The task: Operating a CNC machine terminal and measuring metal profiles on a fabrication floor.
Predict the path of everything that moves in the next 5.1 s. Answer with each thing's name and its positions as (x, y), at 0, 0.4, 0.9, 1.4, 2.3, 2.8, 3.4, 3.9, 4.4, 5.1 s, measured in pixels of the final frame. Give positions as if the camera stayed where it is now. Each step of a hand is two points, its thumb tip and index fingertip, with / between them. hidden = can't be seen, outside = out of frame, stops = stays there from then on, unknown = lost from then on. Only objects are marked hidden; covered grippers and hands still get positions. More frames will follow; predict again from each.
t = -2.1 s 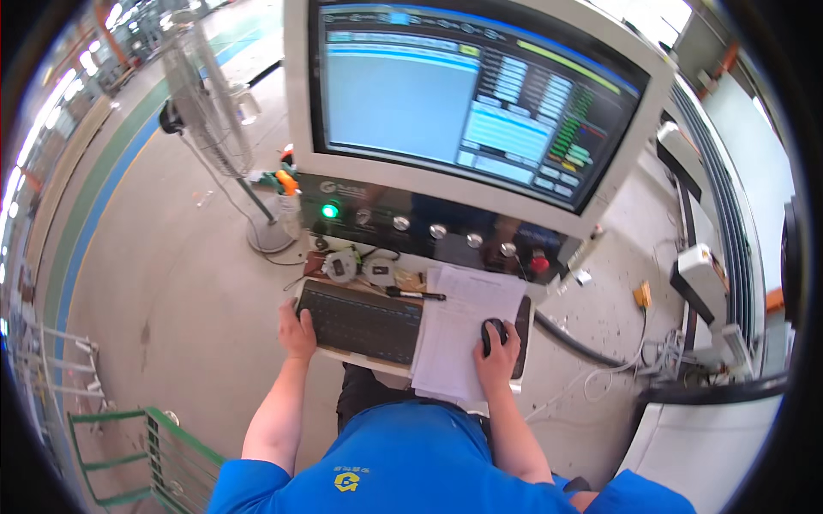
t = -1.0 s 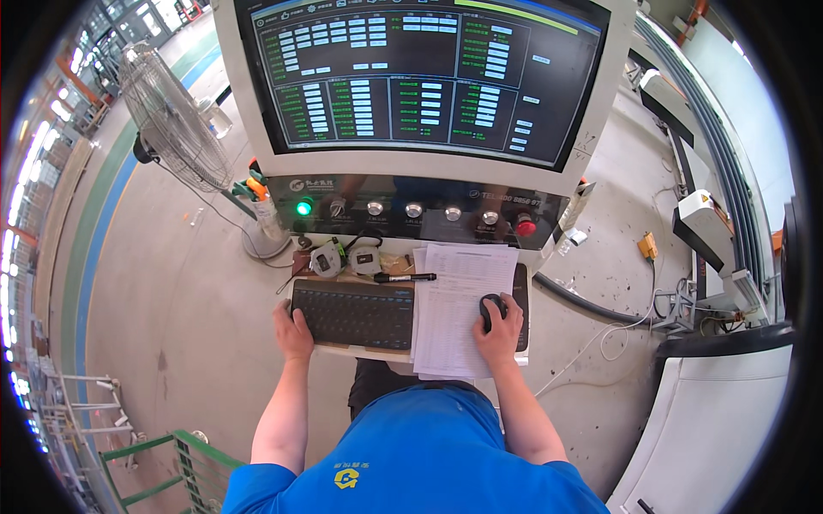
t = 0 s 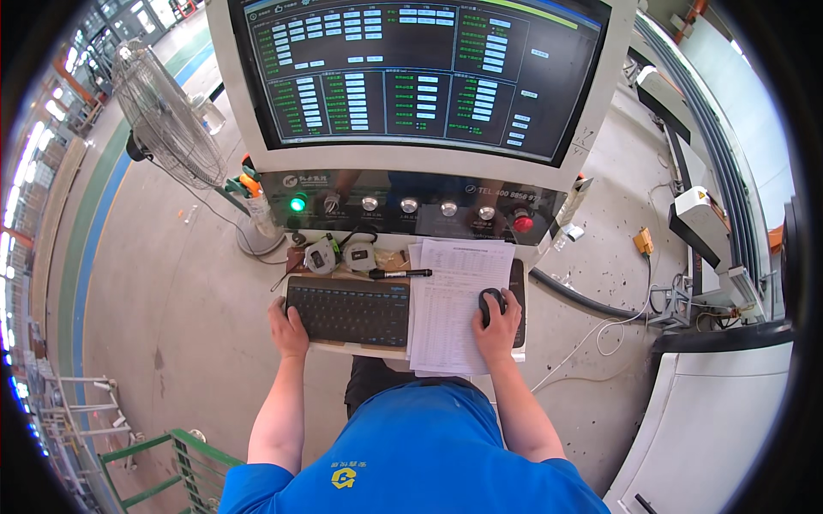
left hand: (291, 307)/(282, 299) (292, 308)/(282, 300) (299, 308)/(285, 298) (322, 322)/(302, 302) (334, 322)/(311, 298) (332, 315)/(312, 295) (326, 322)/(309, 300) (321, 324)/(301, 304) stops

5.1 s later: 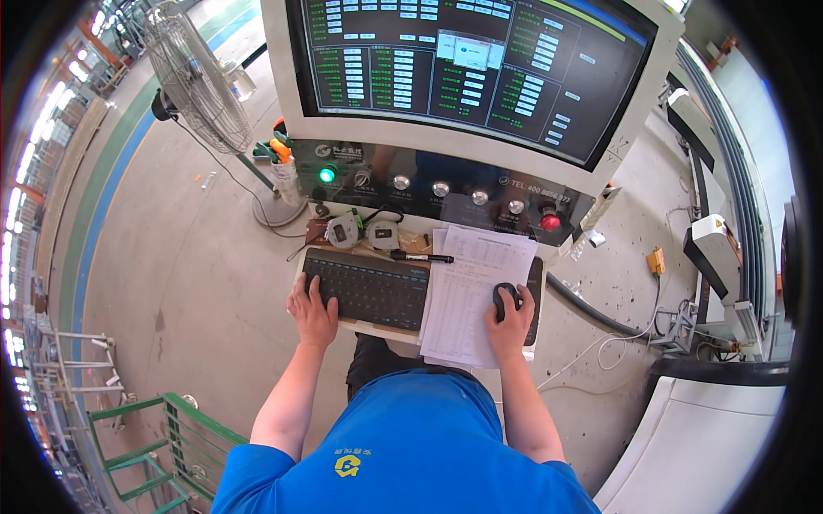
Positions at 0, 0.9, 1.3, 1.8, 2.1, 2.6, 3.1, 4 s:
right hand: (495, 309)/(502, 292) (497, 309)/(504, 293) (499, 311)/(504, 293) (499, 311)/(506, 293) (497, 308)/(510, 287) (500, 309)/(522, 287) (497, 312)/(505, 291) (498, 311)/(508, 292)

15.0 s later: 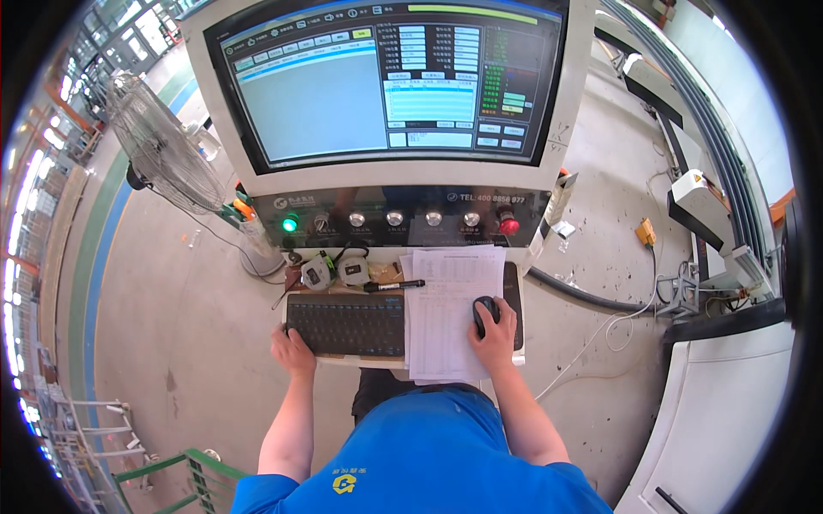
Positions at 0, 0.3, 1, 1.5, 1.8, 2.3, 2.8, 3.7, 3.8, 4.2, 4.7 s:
left hand: (292, 330)/(283, 324) (294, 331)/(284, 325) (296, 330)/(287, 324) (296, 330)/(286, 325) (295, 329)/(285, 324) (292, 326)/(281, 320) (487, 351)/(481, 327) (617, 256)/(606, 252) (619, 233)/(608, 230) (606, 188)/(593, 187) (595, 166)/(583, 171)
right hand: (476, 326)/(480, 306) (475, 327)/(480, 307) (471, 327)/(477, 307) (469, 326)/(477, 306) (469, 326)/(477, 305) (479, 314)/(496, 290) (566, 329)/(564, 320) (634, 310)/(633, 312) (641, 310)/(640, 314) (644, 261)/(644, 267) (592, 172)/(591, 168)

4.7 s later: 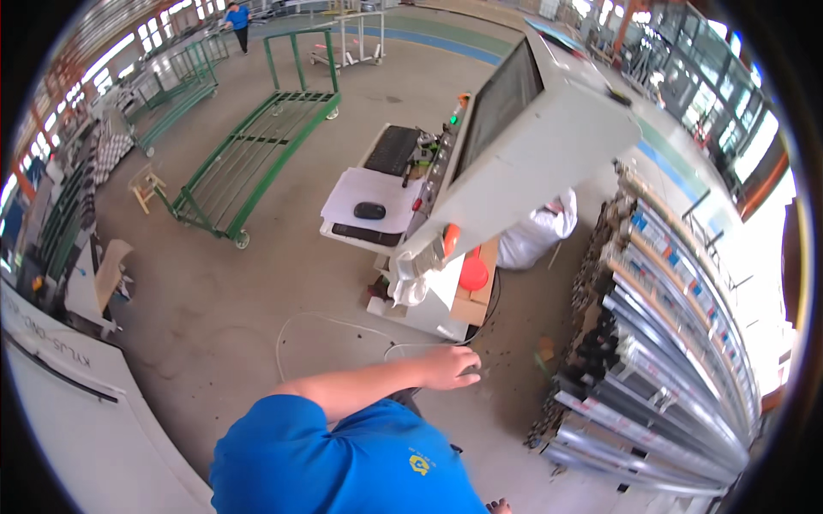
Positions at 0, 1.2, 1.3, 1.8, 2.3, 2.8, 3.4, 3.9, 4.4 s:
green and grey tape measure: (426, 143) (413, 127) (405, 116) (456, 322) outside outside outside hidden hidden
left hand: (475, 378)/(473, 366) (403, 126)/(406, 122) (397, 106)/(400, 107) (470, 311)/(482, 308) outside/(533, 510) (645, 509)/(646, 503) outside unknown
right hand: (486, 486)/(492, 488) (464, 467)/(462, 474) (469, 469)/(468, 476) (499, 401)/(529, 387) outside outside outside unknown

